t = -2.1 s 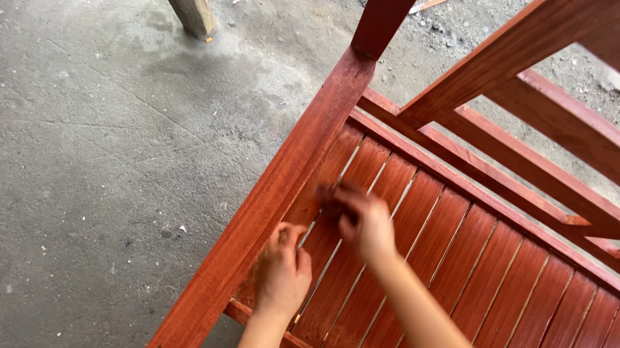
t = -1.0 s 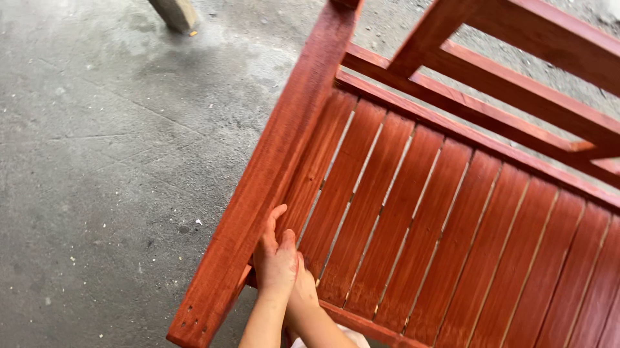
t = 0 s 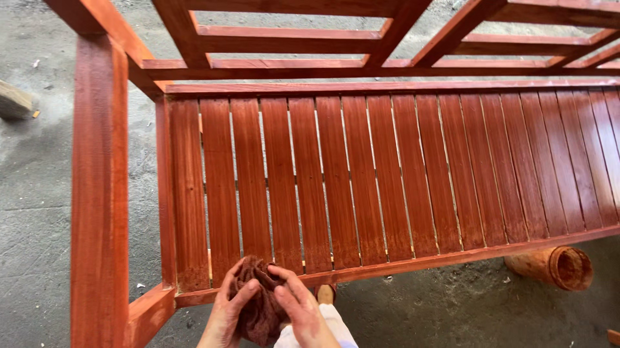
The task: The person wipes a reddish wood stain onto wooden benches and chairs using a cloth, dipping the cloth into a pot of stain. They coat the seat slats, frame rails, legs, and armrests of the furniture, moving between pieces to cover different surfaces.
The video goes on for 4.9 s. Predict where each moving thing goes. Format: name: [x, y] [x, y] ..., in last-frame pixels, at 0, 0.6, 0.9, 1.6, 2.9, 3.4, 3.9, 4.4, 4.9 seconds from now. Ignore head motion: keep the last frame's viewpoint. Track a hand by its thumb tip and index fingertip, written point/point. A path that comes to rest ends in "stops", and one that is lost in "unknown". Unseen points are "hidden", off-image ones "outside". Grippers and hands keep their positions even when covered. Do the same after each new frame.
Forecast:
reddish-brown staining cloth: [258, 302] [319, 292] [331, 295] [348, 281] [355, 276] [396, 289] [373, 299] [368, 263] [362, 270]
left hand: [253, 282]/[249, 261] [305, 285]/[306, 258] [326, 277]/[318, 261] [336, 287]/[341, 263] [340, 277]/[334, 267] [385, 267]/[388, 269] [351, 273]/[366, 272] [349, 267]/[345, 266] [354, 277]/[357, 271]
right hand: [277, 295]/[274, 272] [344, 279]/[336, 277] [344, 280]/[342, 283] [357, 256]/[358, 263] [382, 262]/[381, 264] [399, 244]/[403, 250] [354, 255]/[351, 241] [357, 249]/[355, 232] [342, 256]/[335, 247]

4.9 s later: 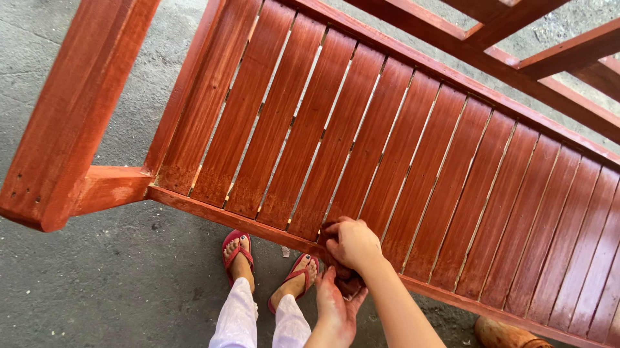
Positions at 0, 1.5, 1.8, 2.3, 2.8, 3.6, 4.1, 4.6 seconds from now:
reddish-brown staining cloth: [343, 266] [353, 223] [348, 262] [330, 228] [321, 232] [294, 236] [264, 233] [245, 224]
left hand: [331, 268]/[336, 264] [349, 235]/[352, 232] [344, 271]/[356, 262] [325, 242]/[333, 237] [320, 248]/[323, 244] [288, 250]/[294, 250] [266, 248]/[274, 234] [248, 239]/[259, 227]
right hand: [330, 242]/[327, 230] [347, 207]/[347, 191] [338, 245]/[332, 234] [319, 215]/[316, 203] [308, 217]/[304, 206] [281, 216]/[275, 205] [252, 207]/[245, 199] [232, 200]/[225, 192]

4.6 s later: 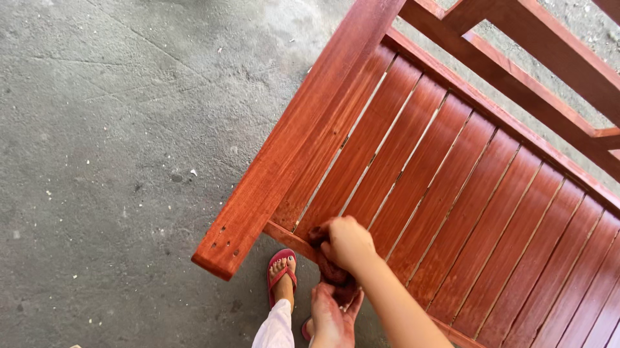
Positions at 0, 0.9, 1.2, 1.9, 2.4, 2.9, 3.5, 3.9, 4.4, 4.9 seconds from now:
reddish-brown staining cloth: [333, 268] [283, 262] [323, 271] [370, 331] outside outside outside outside outside outside
left hand: [328, 280]/[338, 269] [279, 268]/[276, 254] [327, 288]/[320, 279] [360, 315]/[363, 302] outside outside outside outside outside outside
right hand: [324, 242]/[315, 231] [272, 215]/[270, 203] [320, 248]/[311, 240] [365, 346]/[382, 314] outside outside outside outside outside outside

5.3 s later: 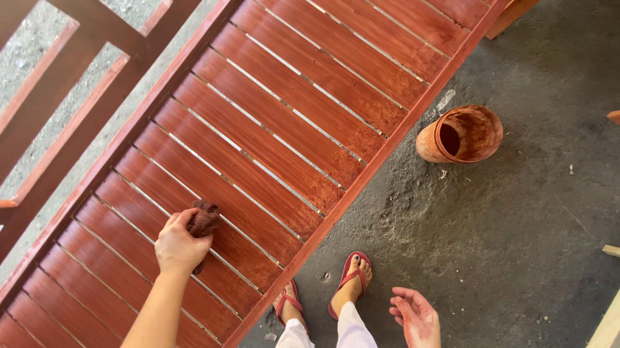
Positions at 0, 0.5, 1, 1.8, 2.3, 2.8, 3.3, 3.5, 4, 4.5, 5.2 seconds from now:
reddish-brown staining cloth: [202, 223] [270, 279] [168, 200] [261, 286] [210, 284] [228, 241] [270, 281] [292, 233] [285, 261] [271, 281] [343, 174]
left hand: [210, 232]/[199, 209] [280, 283]/[272, 260] [173, 210]/[163, 183] [265, 290]/[268, 267] [219, 283]/[229, 261] [228, 261]/[224, 232] [276, 283]/[273, 264] [300, 241]/[297, 224] [291, 274]/[286, 255] [275, 288]/[272, 273] [301, 198]/[301, 185]
right hand: [395, 291]/[391, 283] [380, 287]/[377, 280] [387, 273]/[383, 266] [357, 279]/[352, 273] [372, 269]/[368, 264] [371, 272]/[367, 267] [366, 263]/[361, 259] [373, 260]/[369, 255] [371, 249]/[366, 243] [363, 252]/[358, 247] [324, 209]/[324, 164]

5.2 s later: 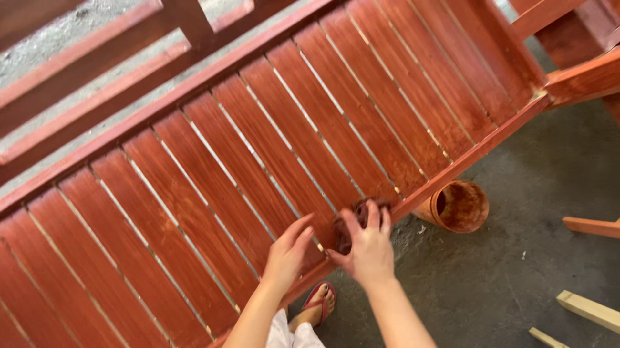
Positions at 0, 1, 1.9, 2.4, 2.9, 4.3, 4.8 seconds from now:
reddish-brown staining cloth: [358, 222] [487, 113] [421, 159] [218, 299] outside outside outside
left hand: [310, 232]/[310, 217] [390, 183]/[389, 172] [304, 203]/[301, 188] outside/[109, 344] outside outside outside
right hand: [330, 249]/[343, 208] [484, 124]/[486, 101] [414, 178]/[412, 148] [196, 343]/[192, 303] outside outside outside/[109, 347]

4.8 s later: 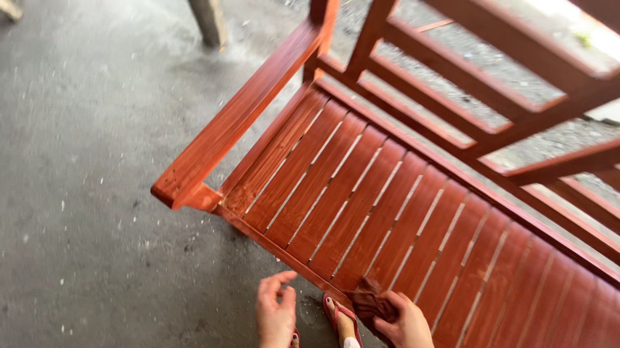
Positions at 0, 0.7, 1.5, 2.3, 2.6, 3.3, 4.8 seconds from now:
reddish-brown staining cloth: [372, 304] outside outside outside outside outside outside
left hand: [292, 286]/[294, 271] outside outside unknown
right hand: [374, 319]/[378, 295] outside outside outside unknown

